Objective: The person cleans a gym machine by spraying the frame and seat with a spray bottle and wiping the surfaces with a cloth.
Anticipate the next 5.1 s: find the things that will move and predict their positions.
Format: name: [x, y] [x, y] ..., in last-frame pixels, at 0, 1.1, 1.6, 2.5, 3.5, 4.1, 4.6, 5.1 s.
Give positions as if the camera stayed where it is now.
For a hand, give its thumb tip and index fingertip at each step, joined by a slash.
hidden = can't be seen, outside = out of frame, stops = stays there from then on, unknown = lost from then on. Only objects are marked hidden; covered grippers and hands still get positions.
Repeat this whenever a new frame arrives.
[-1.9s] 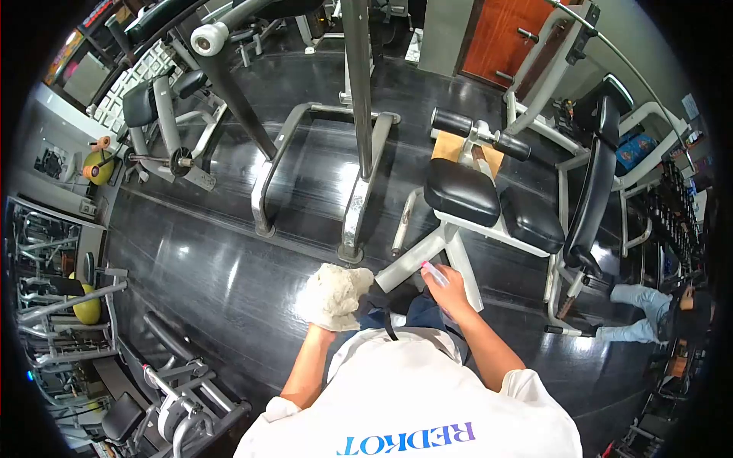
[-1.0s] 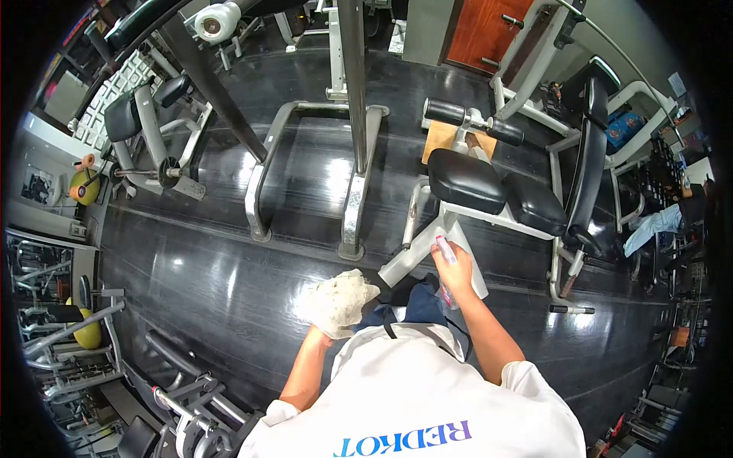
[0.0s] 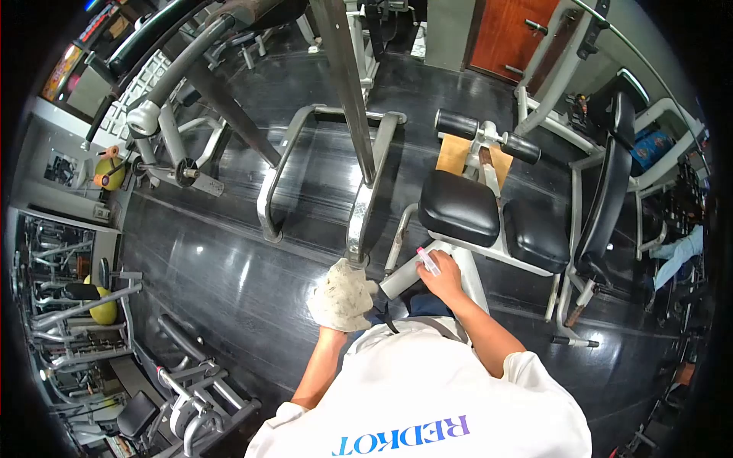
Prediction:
off-white cleaning cloth: [342, 297] [328, 260] [306, 240] [329, 254] [400, 242] [397, 244] [398, 213] [413, 202]
spray bottle with pink nozzle: [429, 263] [425, 249] [412, 262] [419, 274] [456, 262] [448, 262] [458, 275] [464, 264]
left hand: [354, 285]/[349, 267] [332, 248]/[330, 236] [307, 232]/[317, 225] [325, 248]/[335, 244] [408, 247]/[400, 250] [391, 239]/[390, 247] [404, 218]/[399, 214] [415, 223]/[414, 202]
right hand: [419, 262]/[430, 258] [417, 246]/[425, 244] [405, 255]/[415, 257] [408, 269]/[415, 270] [445, 260]/[450, 263] [436, 261]/[441, 260] [448, 273]/[452, 274] [455, 262]/[459, 261]

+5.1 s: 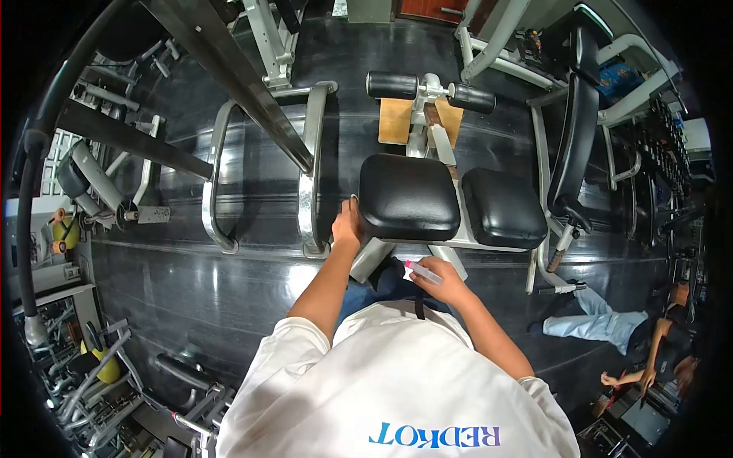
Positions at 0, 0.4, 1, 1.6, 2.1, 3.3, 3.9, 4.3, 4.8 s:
off-white cleaning cloth: [353, 199] [353, 205] [353, 215] [357, 230] [351, 256] [327, 305] [403, 331] [470, 365] [481, 358]
spray bottle with pink nozzle: [423, 273] [411, 273] [419, 296] [408, 307] [403, 291] [384, 341] [456, 358] [525, 378] [527, 380]
left hand: [360, 223]/[354, 199] [355, 210]/[351, 197] [358, 209]/[356, 196] [349, 211]/[347, 209] [352, 246]/[343, 247] [323, 280]/[330, 281] [398, 304]/[398, 304] [475, 347]/[465, 344] [489, 340]/[477, 336]
right hand: [411, 274]/[417, 268] [399, 276]/[404, 271] [405, 296]/[411, 289] [394, 306]/[400, 301] [391, 295]/[397, 287] [375, 338]/[380, 333] [451, 354]/[453, 352] [525, 371]/[519, 374] [530, 372]/[523, 376]

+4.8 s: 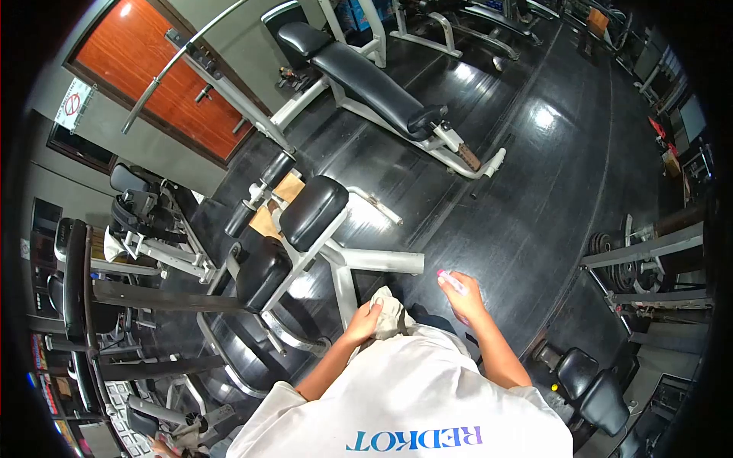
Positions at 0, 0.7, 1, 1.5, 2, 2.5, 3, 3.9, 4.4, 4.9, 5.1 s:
off-white cleaning cloth: [389, 314] [352, 269] [345, 248] [341, 243] [361, 226] [381, 215] [377, 188] [372, 207] [372, 205] [375, 214] [374, 211]
spray bottle with pink nozzle: [455, 284] [420, 227] [408, 219] [384, 194] [417, 194] [434, 204] [391, 214] [320, 230] [327, 218] [331, 208] [330, 208]
left hand: [378, 296]/[384, 300] [342, 256]/[350, 266] [337, 235]/[346, 244] [333, 231]/[343, 238] [349, 217]/[358, 222] [373, 217]/[367, 225] [409, 232]/[395, 215] [327, 238]/[324, 227] [331, 229]/[329, 214] [338, 215]/[334, 205] [340, 214]/[333, 206]
right hand: [440, 277]/[448, 285] [406, 223]/[420, 232] [394, 213]/[410, 225] [371, 190]/[385, 202] [403, 191]/[413, 200] [423, 205]/[431, 208] [379, 215]/[379, 206] [373, 213]/[382, 202] [369, 201]/[382, 206] [377, 194]/[382, 207] [375, 191]/[377, 202]

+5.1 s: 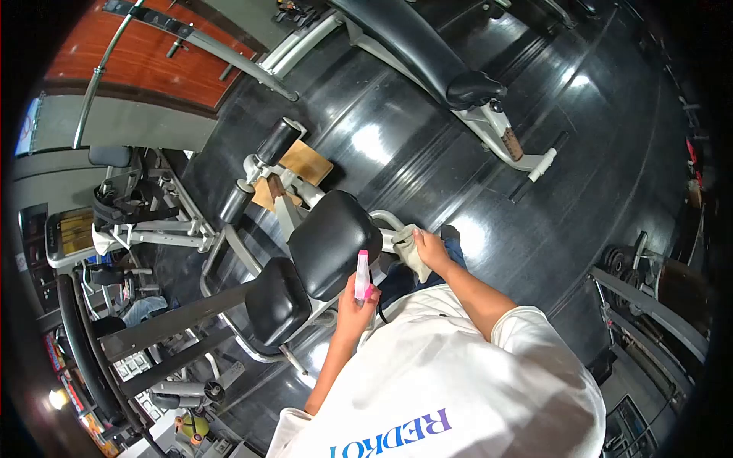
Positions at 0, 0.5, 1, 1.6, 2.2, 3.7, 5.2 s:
off-white cleaning cloth: [409, 250] [389, 239] [378, 217] [378, 218] [383, 226] [411, 252] [437, 283]
spray bottle with pink nozzle: [362, 277] [343, 304] [339, 312] [345, 303] [361, 304] [354, 300] [340, 284]
left hand: [375, 290]/[365, 270] [359, 312]/[346, 294] [353, 323]/[338, 305] [356, 316]/[343, 295] [375, 314]/[358, 294] [368, 314]/[352, 293] [348, 298]/[340, 278]
right hand: [414, 226]/[412, 231] [390, 210]/[383, 204] [378, 221]/[375, 197] [382, 215]/[378, 206] [388, 232]/[373, 207] [426, 261]/[412, 245] [451, 286]/[440, 268]

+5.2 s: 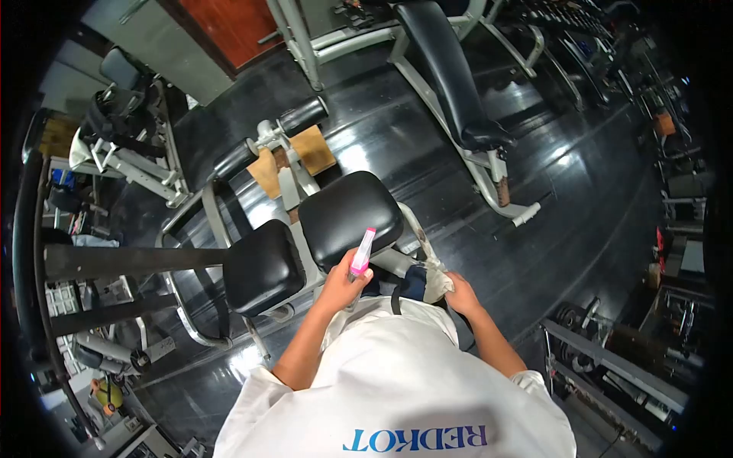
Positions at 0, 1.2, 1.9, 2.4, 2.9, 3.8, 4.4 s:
off-white cleaning cloth: [435, 283] [451, 294] [470, 332] [369, 385] [379, 379] [435, 318] [415, 323]
spray bottle with pink nozzle: [362, 253] [365, 353] [350, 353] [294, 380] [292, 369] [357, 334] [331, 349]
left hand: [369, 268]/[362, 248] [378, 355]/[361, 346] [358, 362]/[344, 348] [301, 389]/[291, 374] [296, 377]/[287, 365] [364, 344]/[351, 331] [336, 356]/[326, 346]
right hand: [448, 287]/[441, 270] [463, 286]/[449, 269] [481, 309]/[466, 309] [363, 367]/[357, 367] [375, 362]/[369, 363] [427, 303]/[422, 293] [404, 317]/[406, 297]

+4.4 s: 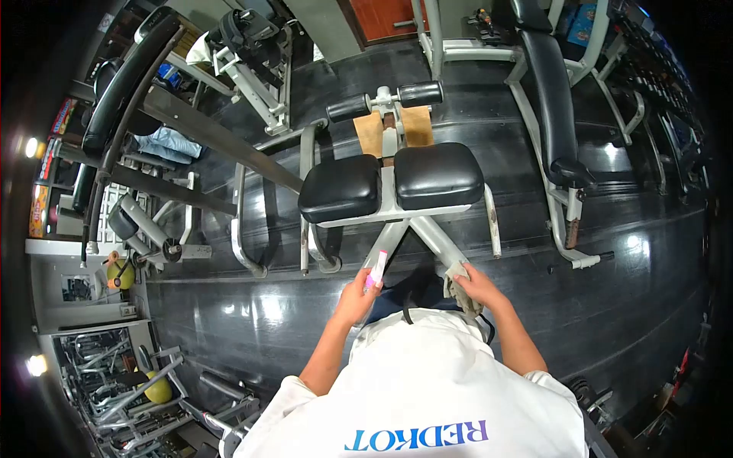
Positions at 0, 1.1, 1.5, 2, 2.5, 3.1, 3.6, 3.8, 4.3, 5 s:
off-white cleaning cloth: [460, 287] [393, 236] [315, 257] [351, 222] [365, 247] [298, 259] [349, 292] [358, 286] [445, 248] [420, 240]
spray bottle with pink nozzle: [376, 273] [275, 286] [275, 288] [274, 286] [277, 288] [273, 281] [296, 278] [307, 266] [340, 272] [349, 270]
left hand: [378, 280]/[372, 270] [274, 295]/[276, 281] [273, 296]/[274, 284] [274, 295]/[274, 282] [275, 298]/[277, 285] [273, 291]/[275, 279] [294, 288]/[296, 274] [306, 277]/[308, 262] [340, 282]/[341, 269] [353, 280]/[351, 266]
right hand: [455, 274]/[462, 262] [394, 224]/[408, 220] [317, 247]/[323, 238] [354, 218]/[369, 215] [371, 232]/[380, 229] [297, 250]/[300, 243] [354, 279]/[355, 278] [367, 267]/[360, 270] [457, 229]/[457, 225] [420, 224]/[425, 218]

